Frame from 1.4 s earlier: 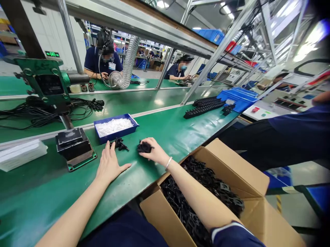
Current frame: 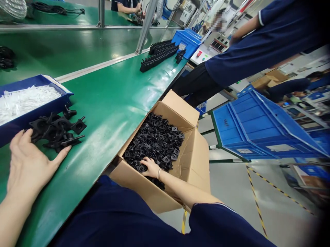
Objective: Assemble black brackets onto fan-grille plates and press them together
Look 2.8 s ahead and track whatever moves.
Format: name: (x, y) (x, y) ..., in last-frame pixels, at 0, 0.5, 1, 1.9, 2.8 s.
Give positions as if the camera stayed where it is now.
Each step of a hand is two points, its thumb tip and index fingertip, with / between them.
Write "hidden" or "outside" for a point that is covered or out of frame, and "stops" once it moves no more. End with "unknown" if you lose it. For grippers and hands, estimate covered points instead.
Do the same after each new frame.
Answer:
handful of black plastic brackets: (144, 167) (144, 165) (154, 159) (64, 129) (39, 148)
right hand: (140, 172)/(139, 163) (140, 166)/(141, 161) (150, 153)/(151, 152) (88, 122)/(89, 112) unknown

